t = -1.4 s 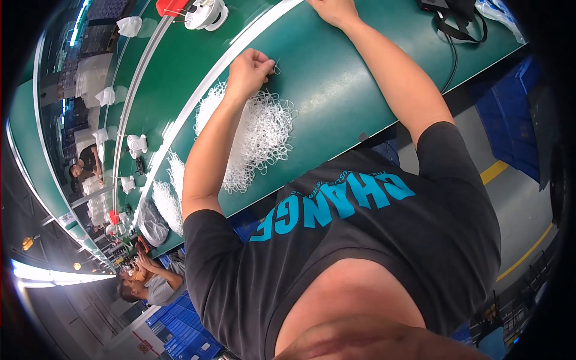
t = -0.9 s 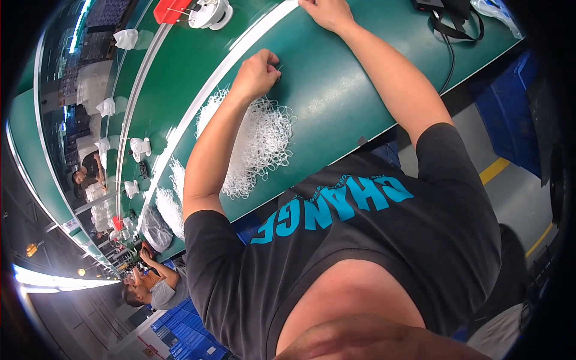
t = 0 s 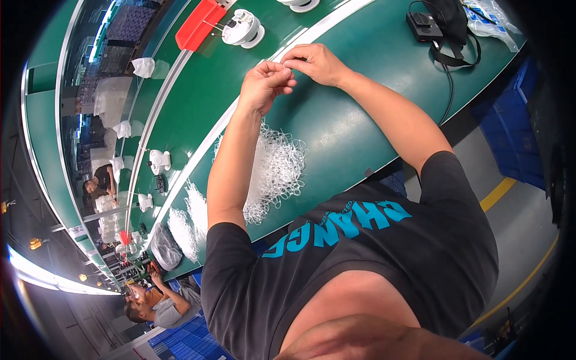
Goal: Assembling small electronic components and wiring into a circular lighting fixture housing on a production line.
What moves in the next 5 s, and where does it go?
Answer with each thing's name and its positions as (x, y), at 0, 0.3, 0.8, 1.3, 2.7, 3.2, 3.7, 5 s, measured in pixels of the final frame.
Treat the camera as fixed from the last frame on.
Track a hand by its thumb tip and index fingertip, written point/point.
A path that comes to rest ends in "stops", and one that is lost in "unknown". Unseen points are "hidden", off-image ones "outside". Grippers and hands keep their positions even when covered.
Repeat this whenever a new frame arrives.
white round housing with wires: (243, 30) (243, 30) (255, 20) (300, 49) (323, 94) (324, 94) (323, 96) (319, 99)
left hand: (285, 68)/(285, 67) (265, 43)/(269, 42) (246, 28)/(247, 32) (271, 53)/(272, 52) (265, 60)/(268, 58) (285, 58)/(285, 55) (294, 67)/(294, 67) (297, 80)/(292, 80)
right hand: (288, 62)/(286, 60) (304, 47)/(302, 47) (302, 44)/(302, 45) (311, 24)/(308, 25) (293, 58)/(295, 65) (295, 58)/(296, 63) (298, 64)/(290, 60) (308, 77)/(302, 72)

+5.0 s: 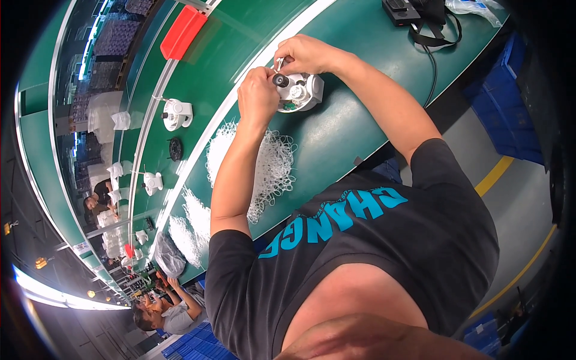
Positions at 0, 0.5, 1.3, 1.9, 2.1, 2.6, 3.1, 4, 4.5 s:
white round housing with wires: (297, 91) (293, 90) (236, 31) hidden hidden hidden hidden (258, 8) hidden
white round housing with wires: (177, 114) (177, 114) (177, 114) (177, 114) (177, 114) (177, 114) (177, 114) (200, 69) (258, 93)
small clear elastic band: hidden hidden hidden hidden (259, 118) (250, 79) (263, 76) hidden hidden
left hand: (275, 74)/(270, 75) (263, 75)/(259, 72) (223, 39)/(230, 39) (253, 122)/(245, 117) (256, 124)/(251, 118) (245, 83)/(245, 79) (257, 76)/(260, 76) (200, 72)/(205, 73) (249, 92)/(250, 89)
right hand: (285, 70)/(279, 66) (288, 68)/(282, 63) (290, 26)/(296, 32) (292, 26)/(298, 27) (292, 30)/(298, 32) (256, 70)/(257, 67) (262, 69)/(262, 69) (261, 63)/(262, 56) (268, 61)/(268, 54)

